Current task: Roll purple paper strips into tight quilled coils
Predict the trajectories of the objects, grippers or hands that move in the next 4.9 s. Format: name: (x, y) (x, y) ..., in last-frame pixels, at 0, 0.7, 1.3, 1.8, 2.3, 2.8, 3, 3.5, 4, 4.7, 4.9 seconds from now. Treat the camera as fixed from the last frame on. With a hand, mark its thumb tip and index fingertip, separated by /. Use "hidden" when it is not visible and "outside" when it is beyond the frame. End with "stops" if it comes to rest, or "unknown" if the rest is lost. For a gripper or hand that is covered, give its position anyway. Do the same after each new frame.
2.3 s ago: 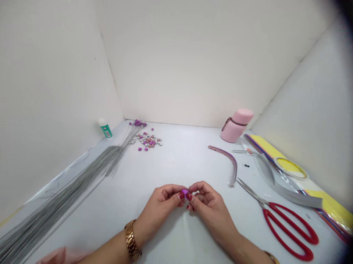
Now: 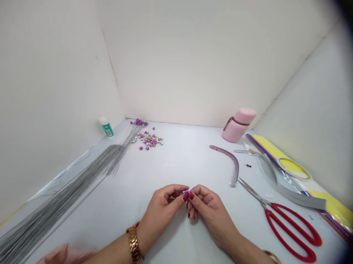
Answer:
folded purple paper strip: (186, 192) (187, 200) (186, 197) (183, 199) (187, 195) (188, 196) (188, 196) (190, 198) (186, 194) stops
left hand: (189, 195)/(193, 194) (182, 199)/(187, 208) (183, 191)/(182, 198) (183, 188)/(182, 201) (186, 194)/(189, 201) (187, 199)/(193, 197) (188, 199)/(191, 195) (191, 199)/(189, 195) (184, 189)/(185, 202) (184, 198)/(188, 192) (184, 197)/(189, 190)
right hand: (189, 193)/(191, 202) (189, 191)/(185, 209) (189, 192)/(182, 207) (186, 195)/(184, 209) (190, 194)/(186, 209) (192, 191)/(190, 203) (193, 191)/(192, 204) (192, 193)/(195, 203) (192, 194)/(190, 203) (192, 195)/(192, 207) (191, 194)/(191, 206)

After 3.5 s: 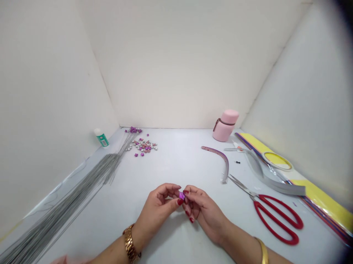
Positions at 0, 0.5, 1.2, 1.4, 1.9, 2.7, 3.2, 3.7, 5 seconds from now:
folded purple paper strip: (182, 197) (178, 193) (177, 194) (177, 193) (177, 193) (176, 194) (176, 191) (180, 190) (182, 190)
left hand: (182, 197)/(181, 194) (176, 189)/(178, 200) (177, 197)/(180, 191) (177, 196)/(181, 189) (177, 195)/(179, 190) (175, 196)/(178, 187) (176, 194)/(175, 182) (182, 191)/(182, 188) (180, 192)/(181, 185)

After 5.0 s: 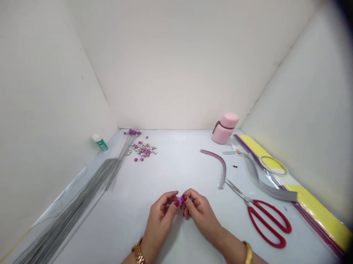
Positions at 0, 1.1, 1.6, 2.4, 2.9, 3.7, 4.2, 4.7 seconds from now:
folded purple paper strip: (180, 200) (180, 204) (181, 204) (179, 203) (174, 197) (173, 197) (177, 202) (179, 202)
red-handled scissors: (254, 207) (254, 207) (254, 207) (254, 207) (253, 209) (206, 211) (194, 215) (194, 216)
left hand: (179, 203)/(179, 194) (179, 201)/(182, 205) (180, 202)/(182, 206) (180, 205)/(182, 205) (173, 198)/(173, 199) (171, 198)/(172, 198) (178, 204)/(177, 205) (177, 204)/(178, 206)
right hand: (184, 196)/(184, 205) (186, 203)/(182, 210) (184, 199)/(183, 208) (182, 200)/(182, 208) (255, 216)/(251, 204) (207, 217)/(200, 202) (198, 225)/(188, 206) (195, 225)/(187, 211)

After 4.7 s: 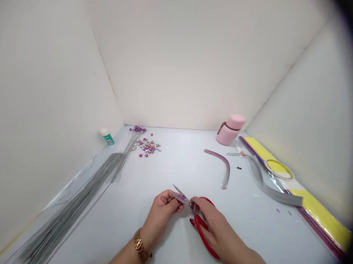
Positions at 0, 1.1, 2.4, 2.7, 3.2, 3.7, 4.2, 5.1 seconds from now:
folded purple paper strip: (183, 197) (183, 199) (181, 200) (181, 198) (183, 202) (186, 202) (187, 201) (189, 209)
red-handled scissors: (197, 211) (197, 211) (251, 205) (275, 221) (269, 219) stops
left hand: (181, 198)/(182, 201) (183, 201)/(182, 201) (181, 196)/(181, 197) (180, 196)/(182, 198) (183, 201)/(183, 203) (184, 205)/(189, 202) (183, 205)/(188, 203) (183, 212)/(191, 209)
right hand: (198, 220)/(190, 206) (200, 222)/(190, 206) (246, 208)/(247, 197) (275, 226)/(274, 213) (183, 203)/(185, 214) (188, 200)/(191, 216) (189, 204)/(190, 216) (190, 203)/(193, 215)

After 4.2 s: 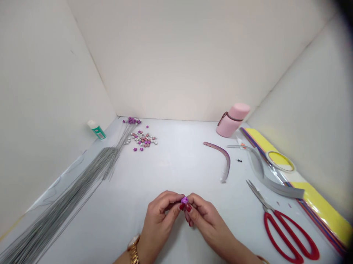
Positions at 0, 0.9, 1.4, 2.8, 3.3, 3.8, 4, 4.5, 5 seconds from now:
folded purple paper strip: (185, 200) (187, 210) (187, 208) (183, 208) (183, 210) (183, 209) (182, 203) stops
left hand: (181, 205)/(186, 202) (181, 213)/(190, 209) (179, 214)/(189, 211) (179, 210)/(179, 217) (179, 212)/(180, 220) (179, 211)/(180, 219) (180, 208)/(184, 212) (181, 206)/(187, 202) (181, 210)/(188, 204)
right hand: (188, 204)/(188, 217) (189, 203)/(192, 216) (188, 204)/(191, 223) (188, 215)/(187, 223) (189, 216)/(188, 226) (187, 215)/(187, 223) (186, 210)/(185, 216) (188, 207)/(186, 216) (186, 206)/(183, 211)

